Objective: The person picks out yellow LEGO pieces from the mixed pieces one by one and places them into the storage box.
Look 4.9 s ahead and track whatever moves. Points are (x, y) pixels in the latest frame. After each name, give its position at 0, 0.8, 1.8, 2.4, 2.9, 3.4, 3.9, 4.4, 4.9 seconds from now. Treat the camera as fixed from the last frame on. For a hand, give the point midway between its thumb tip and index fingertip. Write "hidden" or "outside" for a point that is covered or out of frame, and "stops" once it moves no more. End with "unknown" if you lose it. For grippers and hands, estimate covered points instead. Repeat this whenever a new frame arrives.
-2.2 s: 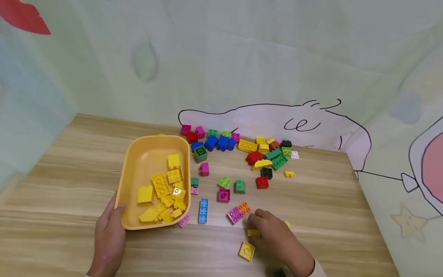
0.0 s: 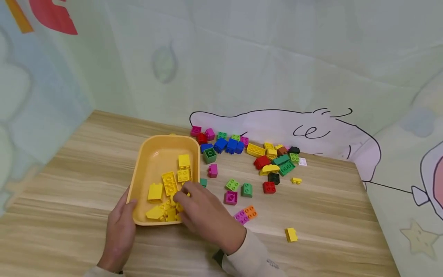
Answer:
square yellow brick: (291, 235) (285, 231) (192, 203) stops
tiny yellow piece: (296, 181) (296, 181) (296, 181) (298, 179) (262, 170) (196, 179) hidden hidden hidden
curved yellow brick: (270, 169) (270, 169) (270, 169) (270, 169) (270, 169) (270, 169) (268, 165) (265, 165) (186, 185)
right hand: (170, 207) (273, 230) (187, 192) (285, 176) (246, 170) (184, 182) (250, 160) (252, 159) (173, 186)

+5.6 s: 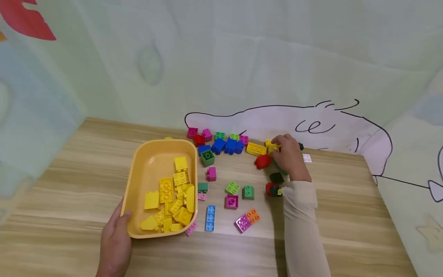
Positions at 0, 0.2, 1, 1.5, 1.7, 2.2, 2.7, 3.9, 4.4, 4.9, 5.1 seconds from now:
yellow storage box: (161, 188) (161, 188) (163, 187) (170, 178) (176, 176) stops
small yellow brick: hidden hidden (275, 153) (275, 150) (274, 154) (231, 149) (196, 174) hidden hidden hidden hidden
long yellow brick: (256, 149) (256, 149) (256, 149) (256, 149) (256, 149) (256, 149) (256, 149) (183, 185) (179, 187) stops
left hand: (120, 200) (120, 200) (121, 198) (130, 188) (135, 185) stops
right hand: (263, 148) (263, 151) (191, 170) (263, 150) (261, 154) (220, 153) (210, 157) (200, 162) (262, 148) (264, 152) (267, 155)

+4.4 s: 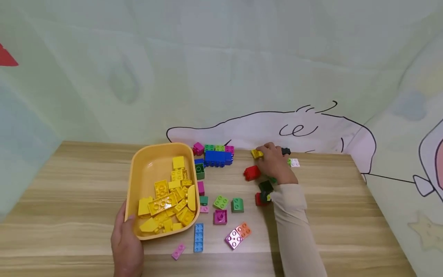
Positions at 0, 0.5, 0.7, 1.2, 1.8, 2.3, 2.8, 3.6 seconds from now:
small yellow brick: hidden hidden hidden (200, 167) (184, 175) stops
flat square yellow brick: (257, 154) (257, 154) (257, 154) (257, 154) (260, 158) (200, 167) hidden hidden
right hand: (250, 155) (252, 159) (256, 162) (191, 167) (247, 159) (188, 170) (273, 155) unknown

